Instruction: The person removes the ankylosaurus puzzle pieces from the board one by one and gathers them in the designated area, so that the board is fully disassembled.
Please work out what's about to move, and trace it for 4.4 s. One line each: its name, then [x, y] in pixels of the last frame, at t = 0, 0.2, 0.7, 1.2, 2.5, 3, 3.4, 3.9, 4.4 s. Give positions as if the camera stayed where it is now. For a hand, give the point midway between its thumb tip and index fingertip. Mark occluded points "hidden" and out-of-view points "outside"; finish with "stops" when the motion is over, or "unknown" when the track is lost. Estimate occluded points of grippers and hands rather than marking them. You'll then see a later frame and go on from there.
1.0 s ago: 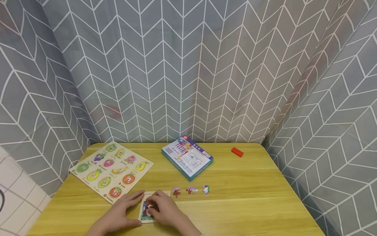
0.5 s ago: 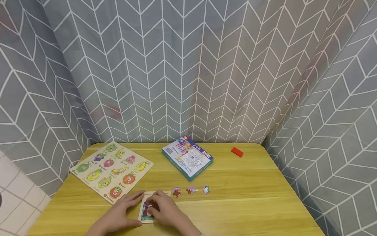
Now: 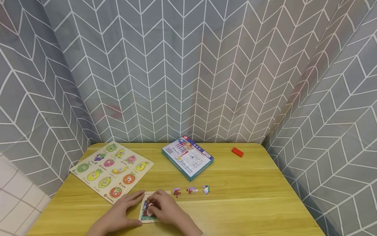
blue, brown and white puzzle piece: [148, 206] [149, 205] [167, 189] [180, 198] [177, 207] [177, 207] [177, 207] [175, 207] hidden
right hand: [145, 206] [145, 203] [163, 190] [178, 199] [174, 208] [174, 207] [174, 207] [172, 202] [154, 202]

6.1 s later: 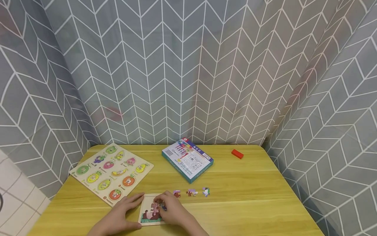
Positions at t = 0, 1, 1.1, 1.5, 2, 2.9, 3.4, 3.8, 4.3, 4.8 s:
brown cross-shaped puzzle piece: [155, 208] [156, 206] [156, 206] [156, 205] [155, 204] [174, 195] [196, 199] [192, 206] stops
right hand: [153, 207] [152, 208] [152, 208] [152, 207] [152, 205] [171, 195] [193, 198] [190, 204] stops

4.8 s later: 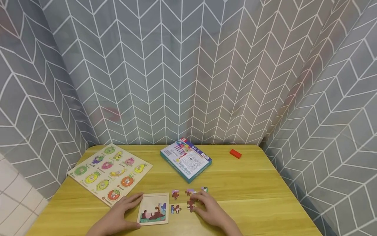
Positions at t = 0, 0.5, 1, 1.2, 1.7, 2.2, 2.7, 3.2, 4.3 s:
right hand: [188, 205] [188, 205] [188, 205] [188, 205] [175, 195] [157, 206] [158, 210] stops

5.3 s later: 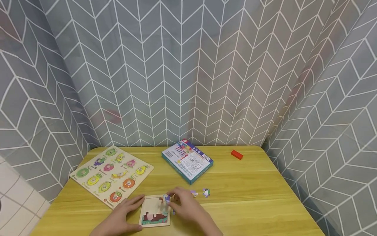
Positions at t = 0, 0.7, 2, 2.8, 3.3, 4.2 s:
blue puzzle piece with brown tail tip: [166, 199] [184, 186] [207, 204] [208, 204] [208, 204] hidden
right hand: [165, 200] [183, 188] [206, 204] [206, 205] [206, 205] [182, 197]

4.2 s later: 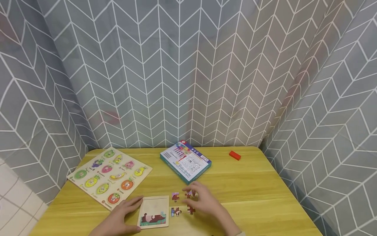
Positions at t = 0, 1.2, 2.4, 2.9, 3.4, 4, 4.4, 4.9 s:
right hand: [180, 197] [150, 218] [145, 219] [142, 219] [143, 218] [141, 222] [141, 221] [143, 218]

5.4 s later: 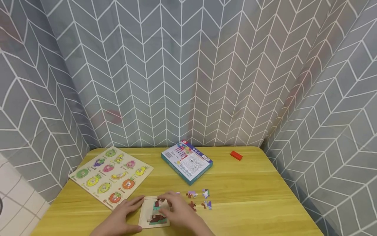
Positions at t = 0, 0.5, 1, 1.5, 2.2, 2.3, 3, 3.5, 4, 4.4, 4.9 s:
teal and brown corner puzzle piece: [157, 208] [177, 211] [176, 226] [176, 227] [175, 228] [175, 228] [175, 228] [175, 228] hidden hidden hidden
right hand: [155, 205] [176, 211] [174, 228] [174, 229] [174, 226] [174, 223] [153, 205] [147, 213] [146, 217] [148, 214] [149, 220]

